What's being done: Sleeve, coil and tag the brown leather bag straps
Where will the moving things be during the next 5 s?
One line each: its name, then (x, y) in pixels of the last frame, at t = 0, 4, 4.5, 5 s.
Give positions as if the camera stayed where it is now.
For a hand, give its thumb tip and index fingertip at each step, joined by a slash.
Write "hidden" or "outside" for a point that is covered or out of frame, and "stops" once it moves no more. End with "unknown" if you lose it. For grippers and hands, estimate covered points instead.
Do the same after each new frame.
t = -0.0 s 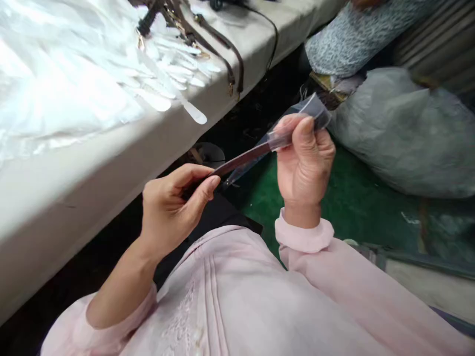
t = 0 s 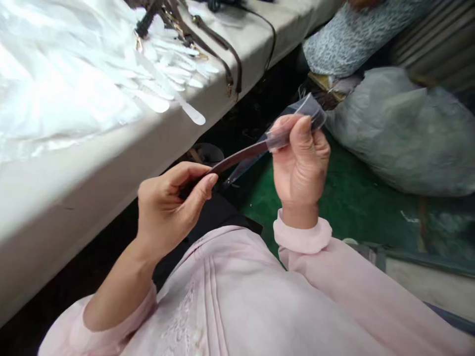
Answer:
brown leather strap: (246, 154) hidden (160, 49) (192, 188)
clear plastic sleeve: (294, 124) hidden (243, 141) (198, 178)

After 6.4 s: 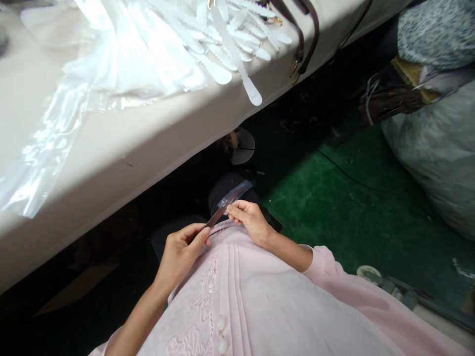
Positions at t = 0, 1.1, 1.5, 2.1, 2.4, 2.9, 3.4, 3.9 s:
brown leather strap: (217, 215) (268, 184) (253, 199) (252, 203) (254, 203) (295, 182) outside (328, 128)
clear plastic sleeve: (232, 197) (276, 171) (268, 185) (267, 188) (268, 188) (355, 152) (446, 171) (411, 93)
left hand: (212, 229)/(211, 237) (268, 204)/(258, 210) (246, 213)/(242, 219) (250, 214)/(248, 221) (255, 212)/(254, 216) (257, 206)/(256, 208) (289, 197)/(284, 172) (279, 176)/(282, 183)
right hand: (227, 206)/(229, 214) (280, 176)/(277, 179) (265, 183)/(259, 183) (263, 191)/(251, 195) (263, 193)/(251, 198) (353, 152)/(335, 155) unknown

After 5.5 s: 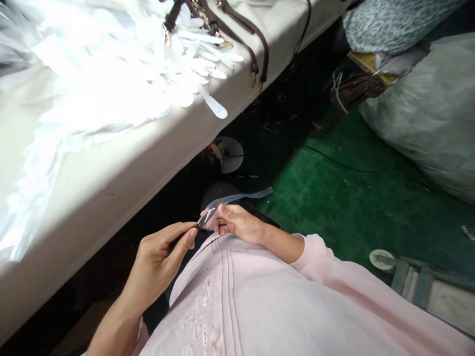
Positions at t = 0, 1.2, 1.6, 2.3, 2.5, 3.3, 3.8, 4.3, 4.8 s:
brown leather strap: (203, 219) (256, 159) (222, 216) (204, 241) (197, 239) (213, 228) (223, 227) (218, 229) (221, 220)
clear plastic sleeve: (221, 204) (266, 146) (251, 169) (219, 221) (211, 224) (221, 214) (226, 221) (223, 219) (224, 215)
left hand: (196, 236)/(198, 236) (227, 203)/(223, 200) (213, 235)/(210, 231) (192, 260)/(187, 240) (184, 250)/(188, 233) (211, 252)/(205, 243) (211, 255)/(206, 265) (212, 252)/(204, 250) (209, 242)/(210, 241)
right hand: (219, 204)/(207, 220) (306, 96)/(293, 97) unknown

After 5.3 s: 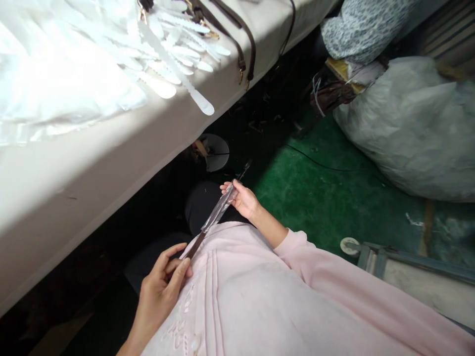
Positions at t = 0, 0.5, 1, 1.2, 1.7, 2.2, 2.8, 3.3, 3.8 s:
brown leather strap: (208, 227) (201, 231) (201, 234) (202, 235) (204, 233) (205, 234) (202, 232) (201, 213) (188, 217)
clear plastic sleeve: (221, 206) (216, 210) (217, 213) (217, 216) (216, 214) (216, 219) (208, 221) (206, 201) (190, 213)
left hand: (190, 260)/(187, 251) (190, 258)/(185, 254) (193, 253)/(191, 250) (195, 251)/(193, 247) (195, 247)/(194, 239) (201, 247)/(199, 254) (197, 247)/(196, 245) (201, 225)/(202, 235) (177, 231)/(187, 241)
right hand: (233, 182)/(225, 185) (212, 199)/(206, 208) (203, 223)/(209, 237) (197, 242)/(204, 254) (203, 230)/(209, 245) (196, 240)/(209, 256) (207, 213)/(196, 225) (194, 205)/(190, 215) (201, 195)/(195, 210)

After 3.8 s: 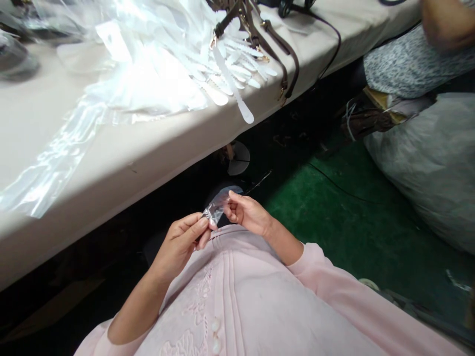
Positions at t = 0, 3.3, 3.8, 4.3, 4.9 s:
brown leather strap: (216, 208) hidden hidden (124, 172) (180, 175)
clear plastic sleeve: (218, 205) hidden hidden (121, 169) (178, 172)

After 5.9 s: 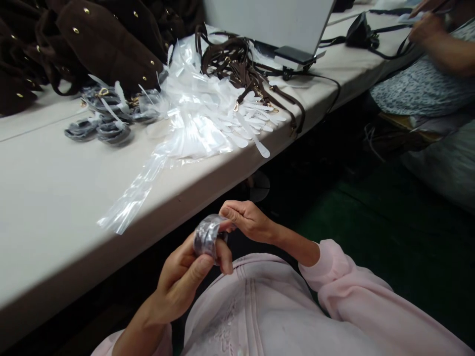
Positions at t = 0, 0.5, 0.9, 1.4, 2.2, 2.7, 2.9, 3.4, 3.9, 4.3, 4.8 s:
brown leather strap: (209, 235) (187, 195) (214, 203) (227, 235) (199, 205) (186, 203) (187, 203) (218, 215) (233, 252) (210, 223) (206, 207)
clear plastic sleeve: (209, 233) (185, 193) (212, 201) (227, 235) (199, 205) (188, 203) (187, 203) (217, 213) (233, 252) (209, 221) (204, 205)
left hand: (206, 252)/(224, 223) (182, 202)/(192, 178) (226, 222)/(222, 200) (231, 249)/(230, 247) (176, 204)/(198, 191) (160, 203)/(178, 189) (170, 204)/(183, 188) (223, 227)/(224, 217) (228, 258)/(244, 263) (190, 223)/(219, 209) (212, 210)/(213, 193)
right hand: (222, 210)/(222, 224) (220, 223)/(216, 233) (227, 230)/(227, 232) (239, 235)/(239, 235) (226, 235)/(225, 215) (229, 227)/(226, 214) (225, 231)/(222, 236) (233, 236)/(234, 235) (239, 231)/(243, 239) (229, 225)/(222, 220) (224, 230)/(218, 238)

